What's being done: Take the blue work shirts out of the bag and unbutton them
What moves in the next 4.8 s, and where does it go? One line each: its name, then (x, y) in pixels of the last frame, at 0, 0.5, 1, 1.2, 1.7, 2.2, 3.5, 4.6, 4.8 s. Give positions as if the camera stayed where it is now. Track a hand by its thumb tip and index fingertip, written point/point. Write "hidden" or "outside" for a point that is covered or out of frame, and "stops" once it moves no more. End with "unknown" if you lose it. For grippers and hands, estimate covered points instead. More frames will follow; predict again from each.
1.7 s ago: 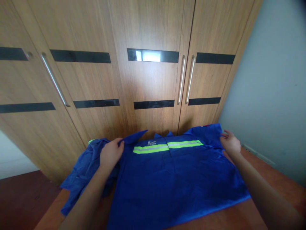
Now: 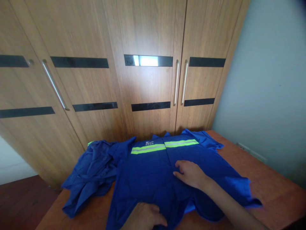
blue work shirt with reflective stripe: (172, 178) (172, 184) (170, 177) (170, 178) (169, 181) (169, 178) (168, 181) stops
left hand: outside outside (132, 211)/(141, 210) (137, 203)/(146, 196) (167, 206)/(174, 191) (167, 208)/(173, 196) (171, 207)/(171, 192) (158, 194)/(163, 192) (159, 193)/(163, 194)
right hand: (175, 172)/(176, 169) (175, 152)/(171, 142) (177, 136)/(174, 136) (175, 145)/(176, 141) (169, 174)/(173, 161) (173, 182)/(173, 190) (174, 182)/(176, 190) (170, 188)/(169, 198) (171, 187)/(170, 198)

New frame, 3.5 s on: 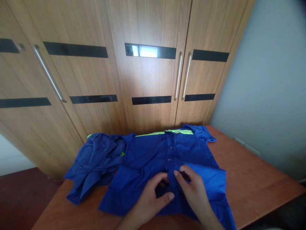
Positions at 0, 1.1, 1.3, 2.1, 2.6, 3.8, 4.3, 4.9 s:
left hand: (172, 194)/(173, 181) (160, 183)/(165, 180) (161, 182)/(165, 183) (160, 172)/(165, 185) (168, 180)/(167, 193) (167, 181)/(167, 189) (135, 186)/(133, 197) (171, 180)/(172, 174)
right hand: (176, 172)/(177, 179) (172, 177)/(170, 186) (172, 176)/(171, 186) (170, 178)/(166, 182) (170, 174)/(168, 181) (175, 168)/(174, 174) (208, 172)/(206, 173) (179, 175)/(174, 175)

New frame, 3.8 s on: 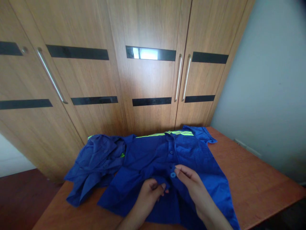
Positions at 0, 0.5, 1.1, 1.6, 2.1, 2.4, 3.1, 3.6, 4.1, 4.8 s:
left hand: (168, 183)/(167, 192) (136, 188)/(133, 199) (171, 182)/(173, 176) (163, 175)/(173, 175) (152, 159)/(158, 156) (139, 155)/(145, 157) (162, 168)/(163, 165) (160, 161)/(164, 162) (159, 164)/(164, 164) (159, 165)/(165, 167)
right hand: (176, 170)/(174, 176) (209, 174)/(208, 176) (180, 177)/(175, 177) (174, 176)/(169, 177) (187, 160)/(182, 157) (192, 147)/(188, 145) (167, 159)/(166, 161) (176, 160)/(173, 161) (166, 164)/(162, 160) (166, 164)/(162, 163)

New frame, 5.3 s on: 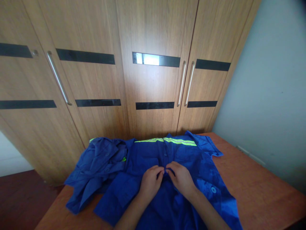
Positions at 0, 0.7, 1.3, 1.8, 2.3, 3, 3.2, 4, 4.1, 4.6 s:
blue work shirt with reflective stripe: (167, 182) (168, 180) (169, 163) (169, 174) (170, 174) (170, 173) (170, 173) (169, 174) (168, 175) (170, 176)
left hand: (162, 171)/(168, 173) (156, 161)/(160, 160) (148, 132)/(150, 130) (146, 190)/(152, 195) (166, 175)/(169, 172) (163, 174)/(166, 173) (161, 174)/(166, 174) (159, 167)/(162, 165) (160, 167)/(162, 165) (163, 170)/(167, 170)
right hand: (169, 170)/(165, 170) (184, 156)/(180, 154) (188, 113)/(184, 112) (190, 173)/(188, 177) (171, 168)/(167, 166) (180, 165)/(176, 163) (180, 168)/(176, 168) (166, 168)/(163, 168) (165, 168)/(163, 170) (169, 168)/(165, 168)

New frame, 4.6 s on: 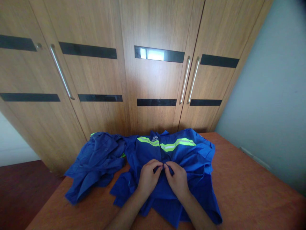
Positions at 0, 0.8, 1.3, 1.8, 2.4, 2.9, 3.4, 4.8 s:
left hand: (161, 167)/(165, 168) (161, 167)/(166, 168) (159, 166)/(164, 166) (161, 169)/(169, 168) (144, 150)/(145, 150) (151, 166)/(154, 170) (156, 176)/(157, 176) (157, 167)/(160, 169)
right hand: (167, 166)/(164, 166) (168, 165)/(164, 164) (165, 169)/(163, 167) (171, 165)/(166, 162) (192, 160)/(190, 160) (180, 169)/(175, 171) (159, 166)/(159, 160) (164, 170)/(160, 166)

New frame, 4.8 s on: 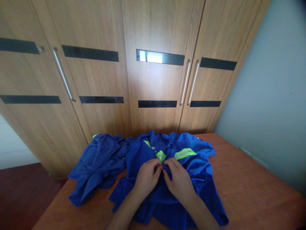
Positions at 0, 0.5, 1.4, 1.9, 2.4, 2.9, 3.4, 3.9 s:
left hand: (160, 167)/(163, 169) (159, 168)/(163, 172) (148, 153)/(151, 156) (147, 167)/(147, 172) (163, 173)/(169, 164) (158, 166)/(160, 157) (152, 162)/(159, 157) (157, 166)/(165, 162)
right hand: (167, 170)/(163, 167) (167, 169)/(161, 164) (188, 155)/(184, 152) (185, 164)/(175, 158) (169, 157)/(167, 159) (163, 159)/(162, 163) (163, 165)/(158, 162) (165, 158)/(161, 154)

